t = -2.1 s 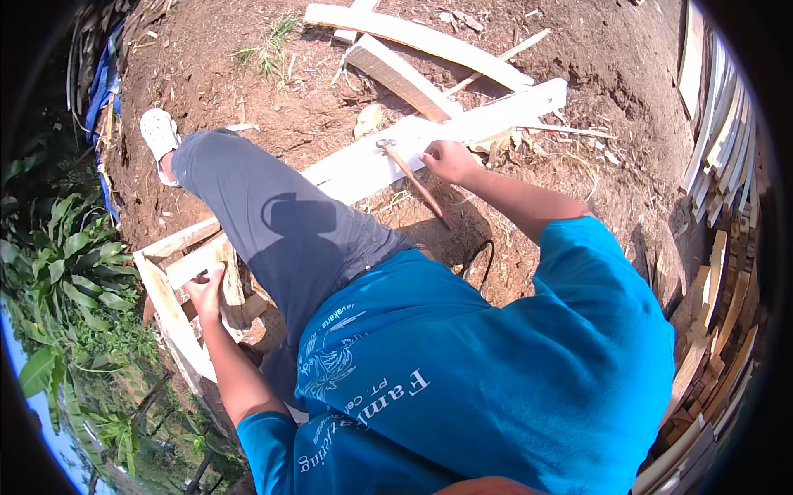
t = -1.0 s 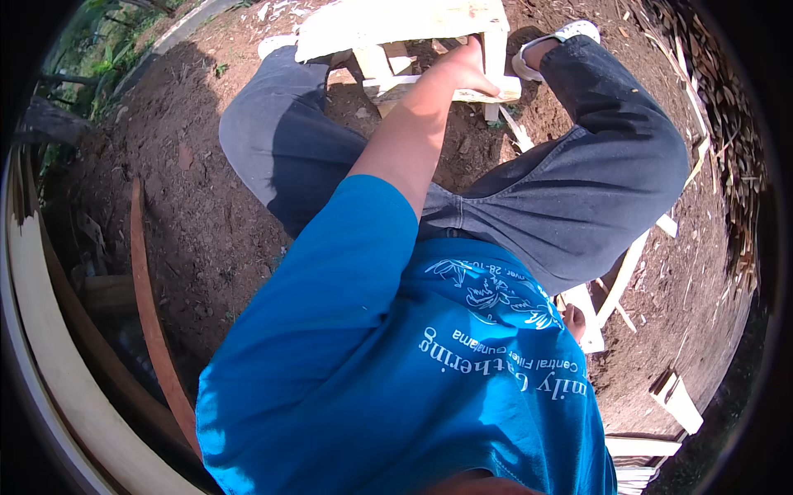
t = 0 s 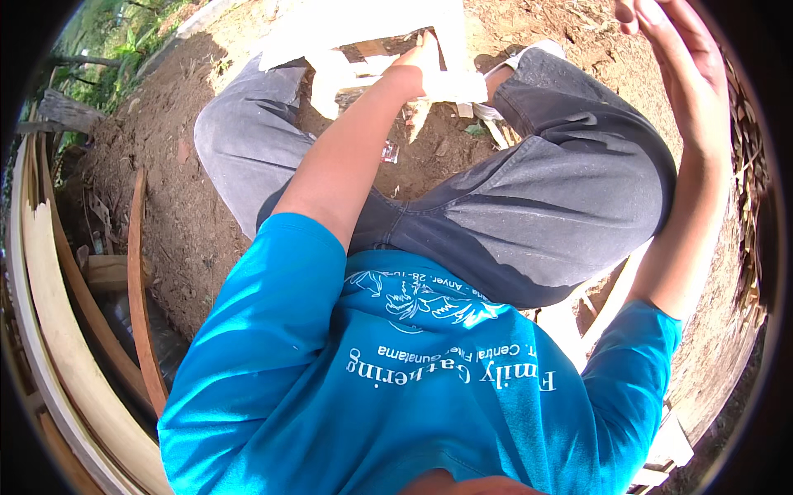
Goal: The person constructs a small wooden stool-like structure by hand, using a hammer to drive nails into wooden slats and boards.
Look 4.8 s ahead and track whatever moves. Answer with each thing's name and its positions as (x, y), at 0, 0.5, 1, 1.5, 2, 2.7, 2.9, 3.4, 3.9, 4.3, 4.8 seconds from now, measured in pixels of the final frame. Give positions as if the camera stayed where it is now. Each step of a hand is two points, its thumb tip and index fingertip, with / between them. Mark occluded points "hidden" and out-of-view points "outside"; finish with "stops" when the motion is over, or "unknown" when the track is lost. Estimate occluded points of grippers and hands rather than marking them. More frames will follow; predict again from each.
small wooden stool frame: (378, 43) (406, 20) (386, 33) (391, 40) (388, 49) (397, 35) (412, 36) stops
thin pale wooden slat: (628, 283) (628, 283) (628, 283) (628, 283) (628, 283) (628, 283) (648, 246) (695, 241) (603, 106) (542, 53) (534, 88)
left hand: (452, 74)/(434, 44) (456, 78)/(446, 24) (464, 79)/(439, 35) (480, 91)/(451, 59) (455, 61)/(452, 63) (431, 77)/(426, 38) (427, 80)/(421, 49) (545, 126)/(616, 90) (494, 59)/(502, 40) (434, 54)/(435, 40) (471, 103)/(449, 110)
right hand: (647, 11)/outside (614, 128)/(609, 131) (519, 40)/(522, 50) (501, 75)/(510, 66) (482, 116)/(469, 82) (667, 178)/(667, 169) (635, 264)/(645, 273) (677, 247)/(680, 245) (621, 155)/(656, 109) (601, 104)/(625, 58) (567, 88)/(588, 71)

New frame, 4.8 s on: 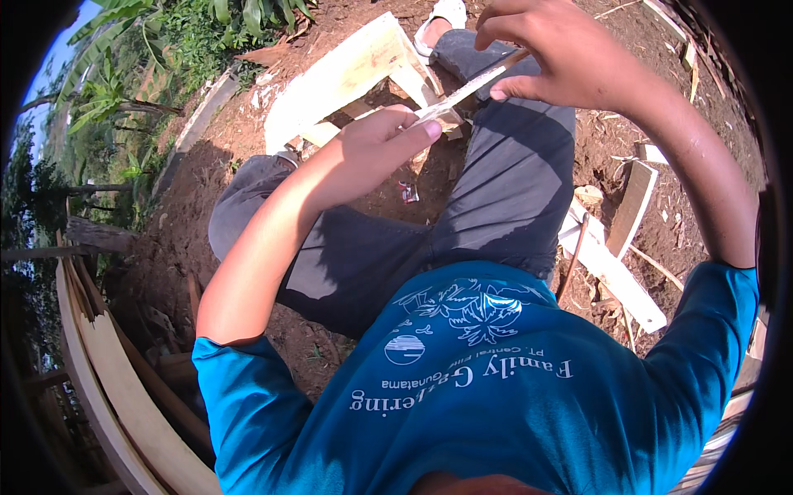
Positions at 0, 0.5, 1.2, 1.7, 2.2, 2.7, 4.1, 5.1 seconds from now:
thin pale wooden slat: (468, 89) (586, 236) (582, 262) (523, 177) (510, 117) (602, 58) (576, 45) (417, 7)
left hand: (433, 126)/(424, 139) (481, 304)/(471, 272) (481, 324)/(470, 289) (478, 242)/(462, 264) (443, 132)/(430, 125) (512, 47)/(491, 36) (480, 93)/(466, 81) (359, 11)/(473, 37)
right hand: (496, 72)/(504, 47) (512, 289)/(507, 258) (519, 299)/(498, 278) (534, 206)/(526, 155) (562, 99)/(574, 80) (637, 82)/(642, 70) (624, 84)/(636, 87) outside

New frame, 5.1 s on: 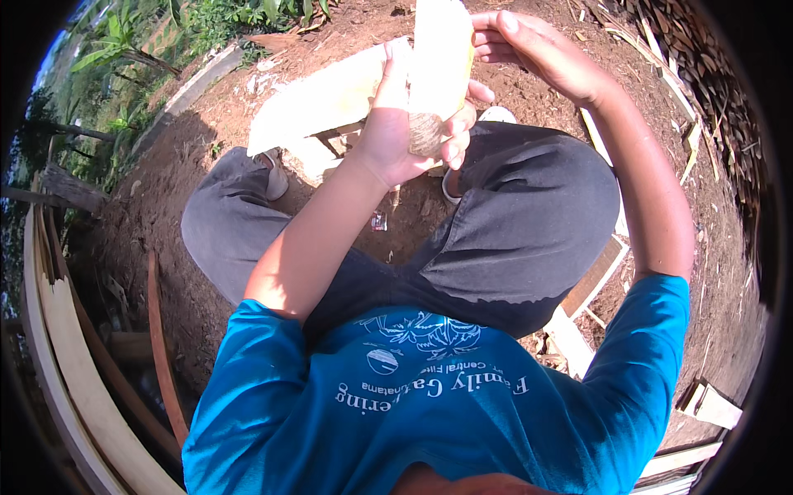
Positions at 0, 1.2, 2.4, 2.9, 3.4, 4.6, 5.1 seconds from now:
small wooden stool frame: (332, 111) (332, 111) (352, 126) (347, 130) (348, 132) (348, 145) (354, 150)
thin pale wooden slat: (440, 68) (448, 68) (466, 131) (463, 139) (533, 117) hidden hidden
left hand: (377, 42)/(485, 99) (424, 85)/(440, 89) (414, 160)/(402, 121) (404, 156)/(392, 123) (411, 157)/(397, 122) (393, 154)/(376, 125) (431, 133)/(420, 122)
right hand: (490, 50)/(472, 42) (447, 54)/(437, 50) (469, 131)/(464, 128) (470, 125)/(467, 130) (543, 105)/(543, 110) (425, 111)/(418, 113) (446, 97)/(441, 109)

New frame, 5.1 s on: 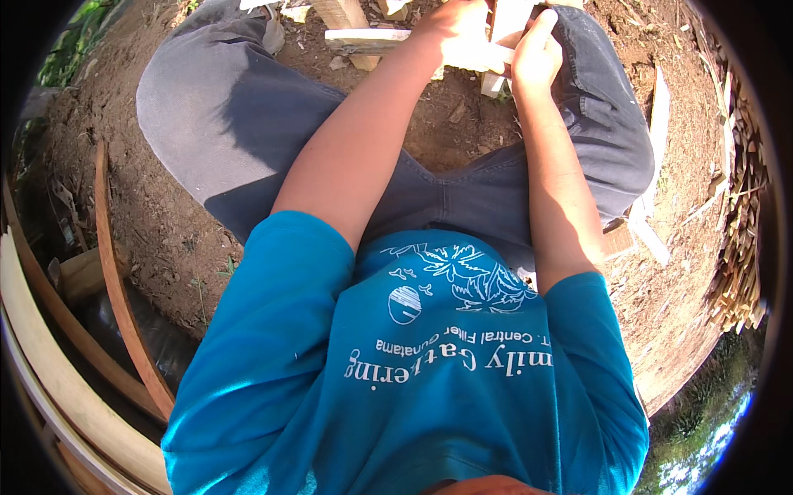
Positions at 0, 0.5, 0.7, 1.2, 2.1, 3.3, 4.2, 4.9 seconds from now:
small wooden stool frame: (396, 25) (408, 15) (393, 11) outside outside (428, 38) (460, 21) (438, 13)
left hand: (517, 46)/(499, 24) (500, 28)/(498, 11) (510, 59)/(489, 33) (490, 6)/(492, 8) (498, 40)/(482, 26) (495, 9)/outside outside (500, 23)/(510, 37)
right hand: (546, 15)/(522, 20) (547, 12)/(515, 13) (538, 18)/(516, 17) (537, 11)/(514, 13) (531, 9)/(509, 15) outside outside outside

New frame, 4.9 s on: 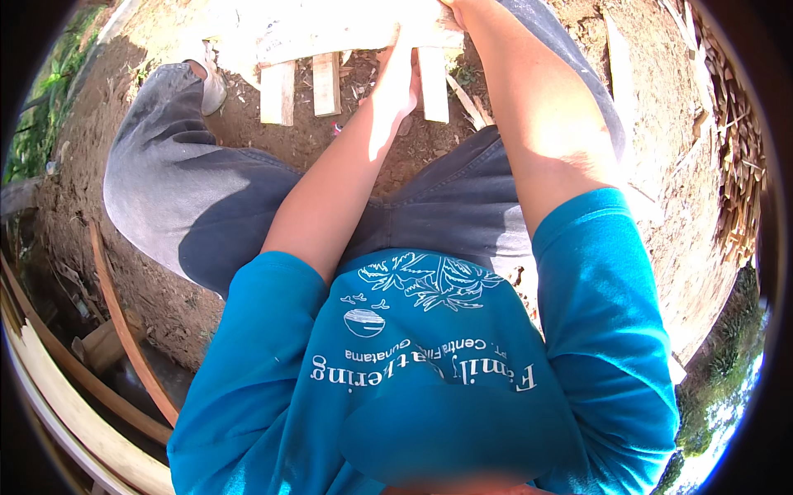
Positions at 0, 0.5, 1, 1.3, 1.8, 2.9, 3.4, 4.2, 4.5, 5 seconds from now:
small wooden stool frame: (353, 37) (338, 48) (328, 39) (334, 38) (331, 16) (329, 35) (329, 35) (318, 49) (314, 60) (320, 58)
small metal nail: hidden hidden hidden hidden hidden hidden (395, 26) (413, 32) (399, 32) (403, 21)
left hand: (417, 28)/(435, 37) (412, 44)/(418, 49) (406, 54)/(415, 62) (391, 123)/(349, 129) (222, 287)/(214, 287) (205, 286)/(203, 287) (382, 32)/(380, 22) (358, 33)/(394, 54) (367, 41)/(383, 56) (377, 34)/(394, 45)
right hand: outside (428, 4)/(412, 12) (418, 7)/(404, 17) (428, 6)/(414, 18) outside (464, 7)/(456, 18) (413, 17)/(403, 1) (413, 36)/(401, 26) (408, 35)/(396, 27) (413, 28)/(406, 15)

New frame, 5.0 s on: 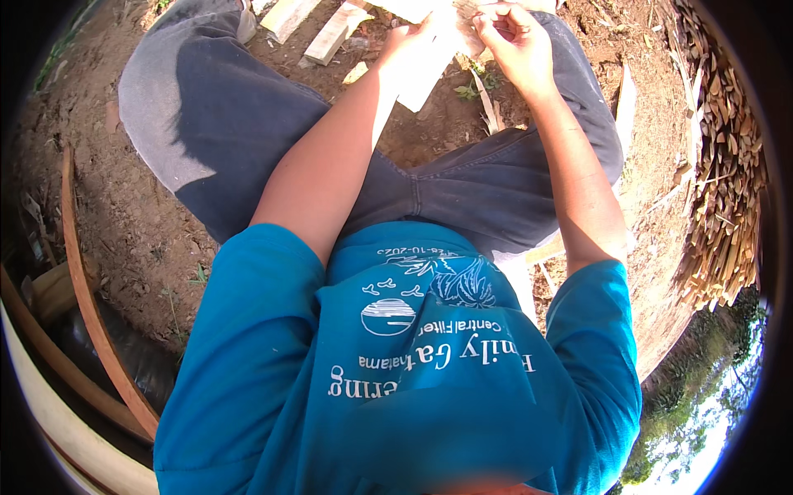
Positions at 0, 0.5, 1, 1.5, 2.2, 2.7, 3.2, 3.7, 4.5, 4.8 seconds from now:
small wooden stool frame: (372, 22) (377, 13) (375, 16) (374, 19) (372, 19) (368, 8) (410, 9) (400, 7) (367, 5) (358, 14)
small metal nail: (473, 15) (462, 13) (460, 15) (459, 16) (457, 17) (445, 20) hidden hidden hidden hidden
left hand: (437, 18)/(445, 34) (437, 20)/(448, 34) (431, 15)/(446, 30) (438, 23)/(436, 27) (451, 42)/(443, 33) (443, 22)/(444, 13) (443, 24)/(433, 14) (418, 13)/(414, 12) (456, 33)/(457, 18) (462, 31)/(457, 14)
right hand: (481, 23)/(477, 11) (474, 27)/(471, 17) (471, 27)/(467, 14) (470, 23)/(466, 12) (476, 23)/(472, 10) (469, 25)/(459, 10) (599, 211)/(597, 205) (502, 241)/(498, 247) (483, 28)/(481, 17) (482, 22)/(483, 16)

